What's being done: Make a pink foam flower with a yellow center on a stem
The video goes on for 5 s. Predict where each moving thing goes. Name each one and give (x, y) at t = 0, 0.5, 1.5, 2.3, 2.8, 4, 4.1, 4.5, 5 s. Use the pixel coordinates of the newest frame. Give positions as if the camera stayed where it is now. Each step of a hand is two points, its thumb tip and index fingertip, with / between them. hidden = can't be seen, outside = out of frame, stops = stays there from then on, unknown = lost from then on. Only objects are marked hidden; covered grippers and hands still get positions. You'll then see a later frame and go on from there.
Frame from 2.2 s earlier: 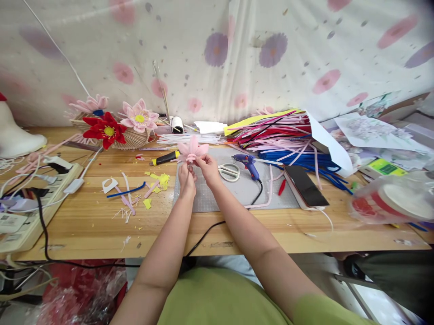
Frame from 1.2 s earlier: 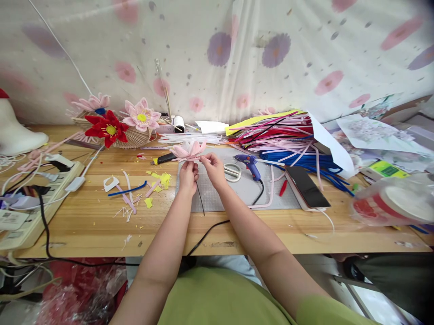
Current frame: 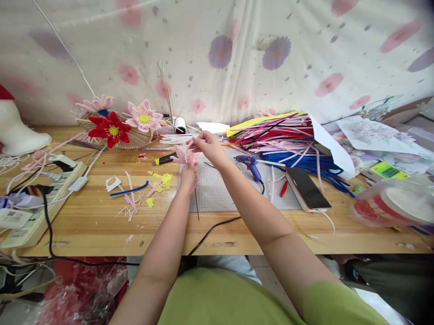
pink flower on a wire stem: (188, 157) (191, 156) (191, 155) (209, 149) (208, 155) (198, 163) (198, 162) (201, 162) (202, 161)
left hand: (193, 159)/(197, 164) (197, 163)/(197, 165) (193, 163)/(194, 160) (211, 163)/(210, 157) (213, 164)/(215, 165) unknown
right hand: (191, 136)/(197, 141) (195, 125)/(202, 129) (216, 134)/(220, 139) unknown

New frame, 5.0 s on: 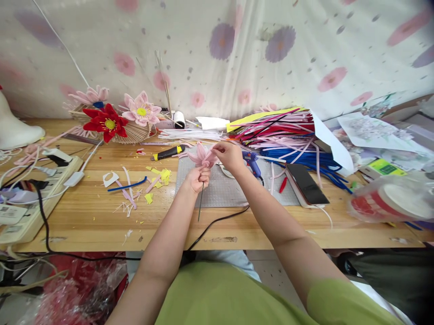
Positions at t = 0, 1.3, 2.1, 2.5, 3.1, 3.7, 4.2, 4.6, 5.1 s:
pink flower on a wire stem: (202, 156) (197, 150) (200, 138) (190, 146) (189, 149) (190, 151) (191, 143) (186, 142) (189, 147)
left hand: (207, 165)/(210, 161) (198, 163)/(202, 157) (206, 142)/(203, 148) (197, 149)/(199, 154) (192, 153)/(193, 162) (186, 155)/(188, 167) (191, 148)/(191, 150) (193, 147)/(193, 154) (190, 153)/(192, 157)
right hand: (213, 150)/(212, 150) (203, 159)/(203, 160) (206, 144)/(207, 146) (202, 149)/(201, 152) (201, 157)/(200, 158) (196, 158)/(200, 160) (197, 150)/(198, 153) (195, 150)/(193, 153) (195, 153)/(195, 155)

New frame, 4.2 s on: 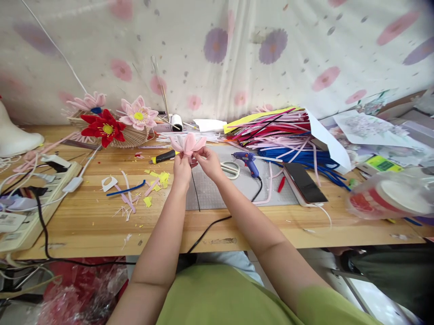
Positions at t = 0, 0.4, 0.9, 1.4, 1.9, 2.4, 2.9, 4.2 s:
pink flower on a wire stem: (188, 145) (183, 145) (186, 149) (189, 150) (187, 152) (186, 153) (186, 153) (178, 154)
left hand: (188, 150)/(188, 153) (190, 149)/(190, 157) (188, 156)/(190, 159) (188, 157)/(188, 160) (189, 158)/(189, 163) (188, 160)/(187, 162) (187, 160)/(189, 162) (177, 161)/(180, 158)
right hand: (194, 153)/(195, 156) (192, 152)/(190, 155) (192, 156)/(192, 158) (195, 156)/(195, 159) (193, 160)/(192, 162) (191, 157)/(192, 157) (191, 158)/(193, 159) (238, 157)/(241, 159)

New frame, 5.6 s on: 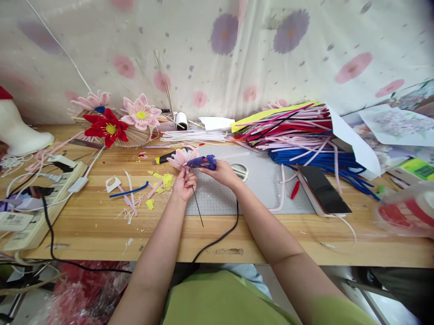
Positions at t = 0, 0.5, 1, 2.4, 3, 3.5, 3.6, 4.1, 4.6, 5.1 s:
blue hot glue gun: (205, 162) (205, 162) (209, 161) (210, 161) (251, 153) (248, 156) stops
left hand: (184, 166)/(187, 170) (183, 166)/(186, 169) (183, 166)/(188, 166) (182, 166)/(187, 165) (181, 165)/(190, 160) (182, 165)/(190, 164) (183, 165)/(191, 164) stops
right hand: (199, 169)/(204, 167) (199, 169)/(205, 168) (203, 167)/(207, 167) (205, 168)/(208, 168) (245, 156)/(250, 159) (243, 165)/(255, 166) (230, 165)/(240, 165) (190, 163)/(199, 155) (193, 164)/(201, 158) (193, 164)/(201, 159)

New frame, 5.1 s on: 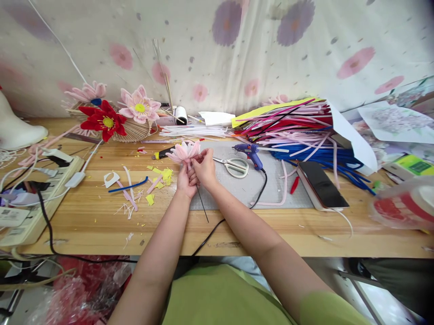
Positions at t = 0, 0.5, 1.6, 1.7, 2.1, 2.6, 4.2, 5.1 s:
pink flower on a wire stem: (185, 153) (186, 152) (190, 153) (190, 153) (190, 154) (190, 154) (197, 154) (199, 152)
left hand: (185, 160)/(193, 163) (185, 159)/(194, 162) (195, 159)/(196, 161) (194, 159)/(195, 160) (193, 160)/(196, 162) (192, 160)/(195, 163) (194, 172)/(199, 165) (190, 164)/(188, 164)
right hand: (193, 159)/(201, 154) (191, 158)/(200, 151) (194, 160)/(206, 154) (194, 160)/(206, 154) (194, 160)/(206, 155) (193, 161)/(205, 156) (200, 161)/(203, 159) (208, 156)/(212, 155)

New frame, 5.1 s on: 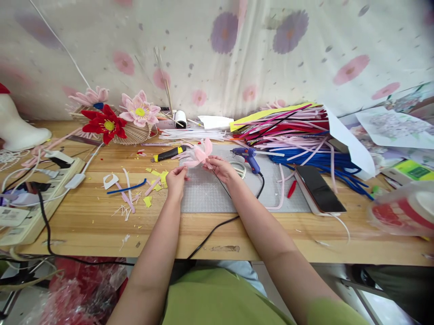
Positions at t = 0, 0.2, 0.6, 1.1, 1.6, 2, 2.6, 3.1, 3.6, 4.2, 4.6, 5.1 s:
pink flower on a wire stem: (197, 155) (198, 157) (198, 158) (198, 157) (196, 158) (199, 158) (200, 156) (202, 156) (201, 155) (183, 157) (191, 169) (198, 172)
left hand: (187, 167)/(186, 167) (179, 164)/(180, 166) (179, 159)/(178, 160) (185, 163)/(182, 167) (189, 163)/(180, 157) (192, 168)/(182, 158) (206, 181)/(206, 166) (205, 181)/(205, 165) (202, 181)/(205, 166) (152, 150)/(157, 156) (167, 156)/(179, 155) (174, 149)/(194, 157)
right hand: (205, 160)/(209, 158) (205, 161)/(209, 159) (203, 163)/(207, 161) (203, 162)/(208, 161) (203, 164)/(206, 163) (205, 163)/(207, 162) (205, 161)/(208, 160) (205, 161)/(209, 161) (205, 160)/(209, 160) (197, 155)/(195, 146) (200, 166)/(194, 156) (206, 167)/(199, 157)

